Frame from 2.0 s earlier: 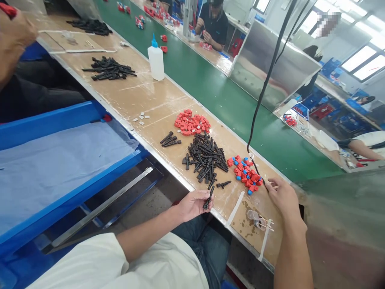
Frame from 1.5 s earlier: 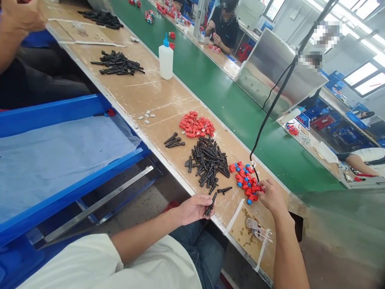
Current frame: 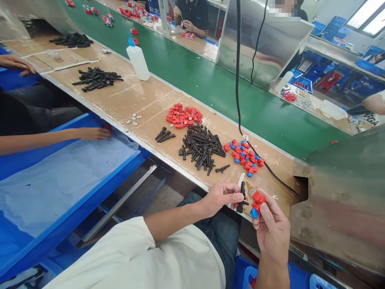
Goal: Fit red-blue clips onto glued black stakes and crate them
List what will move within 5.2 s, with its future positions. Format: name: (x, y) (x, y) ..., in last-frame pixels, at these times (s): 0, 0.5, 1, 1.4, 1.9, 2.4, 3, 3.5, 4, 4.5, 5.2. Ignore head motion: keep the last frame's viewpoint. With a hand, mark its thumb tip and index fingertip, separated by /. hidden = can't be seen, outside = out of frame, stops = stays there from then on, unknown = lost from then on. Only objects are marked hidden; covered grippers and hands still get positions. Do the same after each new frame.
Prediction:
black plastic stake: (242, 197) (239, 193) (237, 192) (237, 192) (236, 190) (235, 191) (233, 194) (232, 197) (233, 192) (236, 196) (232, 197)
red-blue clip: (256, 205) (277, 217) (270, 219) (249, 207) (242, 206) (237, 206) (235, 209) (234, 212) (237, 210) (237, 214) (233, 214)
left hand: (245, 196)/(240, 202) (242, 189)/(240, 195) (240, 189)/(239, 194) (242, 190)/(236, 196) (244, 190)/(234, 194) (241, 196)/(233, 195) (238, 197)/(231, 198) (236, 202)/(228, 202) (234, 196)/(234, 198) (230, 214)/(245, 214) (230, 206)/(239, 212)
right hand: (261, 201)/(257, 190) (279, 230)/(281, 215) (262, 220)/(263, 214) (250, 208)/(250, 199) (242, 210)/(246, 196) (237, 212)/(238, 197) (235, 214)/(239, 199) (233, 218)/(239, 201) (240, 216)/(235, 201) (230, 214)/(239, 205) (225, 214)/(238, 205)

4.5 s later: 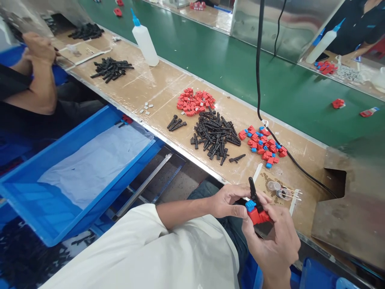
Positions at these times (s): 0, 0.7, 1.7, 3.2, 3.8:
black plastic stake: (254, 193) (249, 193) (257, 236) outside outside
red-blue clip: (256, 213) (251, 213) (250, 254) outside outside
left hand: (248, 214)/(265, 213) (248, 205)/(258, 211) (253, 251)/(242, 247) outside outside
right hand: (247, 211)/(258, 203) (241, 211)/(256, 203) (247, 259)/(252, 254) outside outside

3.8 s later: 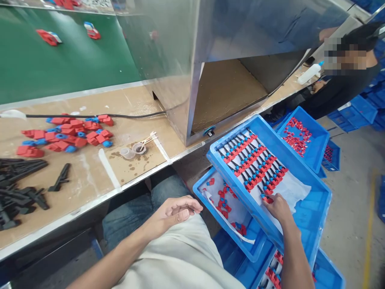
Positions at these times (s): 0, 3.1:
black plastic stake: (60, 178) (124, 183)
left hand: (190, 213)/(202, 211) (69, 202)/(115, 195)
right hand: (262, 197)/(264, 198) (110, 171)/(126, 174)

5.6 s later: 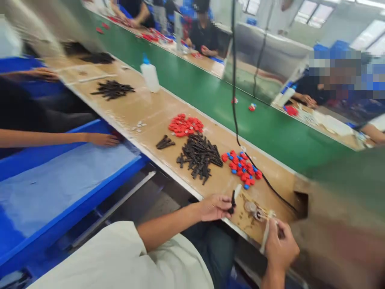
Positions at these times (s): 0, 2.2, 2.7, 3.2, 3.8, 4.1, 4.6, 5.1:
black plastic stake: (233, 202) hidden hidden (246, 215) (245, 214) (245, 213) (248, 219) (247, 221)
wooden cotton swab: (269, 218) hidden hidden hidden (268, 222) (270, 222) (264, 241) (258, 237)

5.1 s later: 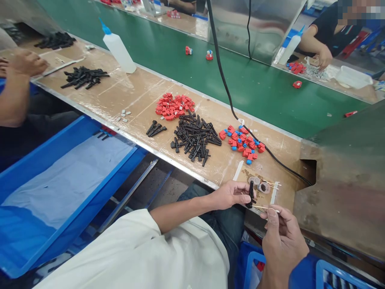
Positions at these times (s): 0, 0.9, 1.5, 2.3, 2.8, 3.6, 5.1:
black plastic stake: (251, 194) (246, 192) (243, 190) (239, 186) (240, 193) (239, 195) (234, 190)
wooden cotton swab: (263, 208) (255, 208) (251, 211) (248, 210) (260, 220) (281, 214) (269, 193)
left hand: (255, 201)/(254, 200) (250, 197)/(250, 198) (247, 195)/(247, 196) (243, 192)/(243, 190) (241, 198)/(243, 198) (239, 199)/(243, 199) (233, 192)/(236, 189)
right hand: (271, 210)/(269, 207) (261, 214)/(260, 211) (252, 214)/(252, 217) (248, 217)/(249, 214) (267, 225)/(267, 224) (286, 216)/(288, 217) (270, 221)/(262, 220)

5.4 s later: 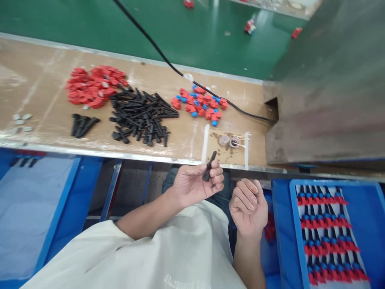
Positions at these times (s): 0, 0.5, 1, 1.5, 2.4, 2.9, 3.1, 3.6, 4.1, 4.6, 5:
black plastic stake: (210, 166) (223, 160) (186, 139) (183, 128) (147, 138) (148, 138) (150, 136) (156, 136) (166, 139) stops
red-blue clip: hidden hidden hidden hidden (194, 132) (188, 138) (192, 139) (188, 135) (191, 150) (184, 152) (180, 154)
left hand: (209, 168)/(209, 165) (226, 165)/(226, 161) (183, 139)/(190, 140) (180, 127)/(189, 130) (140, 136)/(154, 141) (143, 137)/(156, 141) (146, 136)/(159, 139) (149, 132)/(165, 136) (160, 133)/(174, 147) (164, 134)/(171, 145) (163, 138)/(171, 148)
right hand: (254, 180)/(257, 194) (258, 187)/(258, 205) (255, 166)/(254, 175) (199, 105)/(207, 109) (197, 133)/(199, 131) (189, 136)/(186, 140) (193, 139)/(193, 139) (179, 133)/(192, 131) (188, 144)/(190, 142) (185, 154)/(184, 143) (183, 158)/(181, 142)

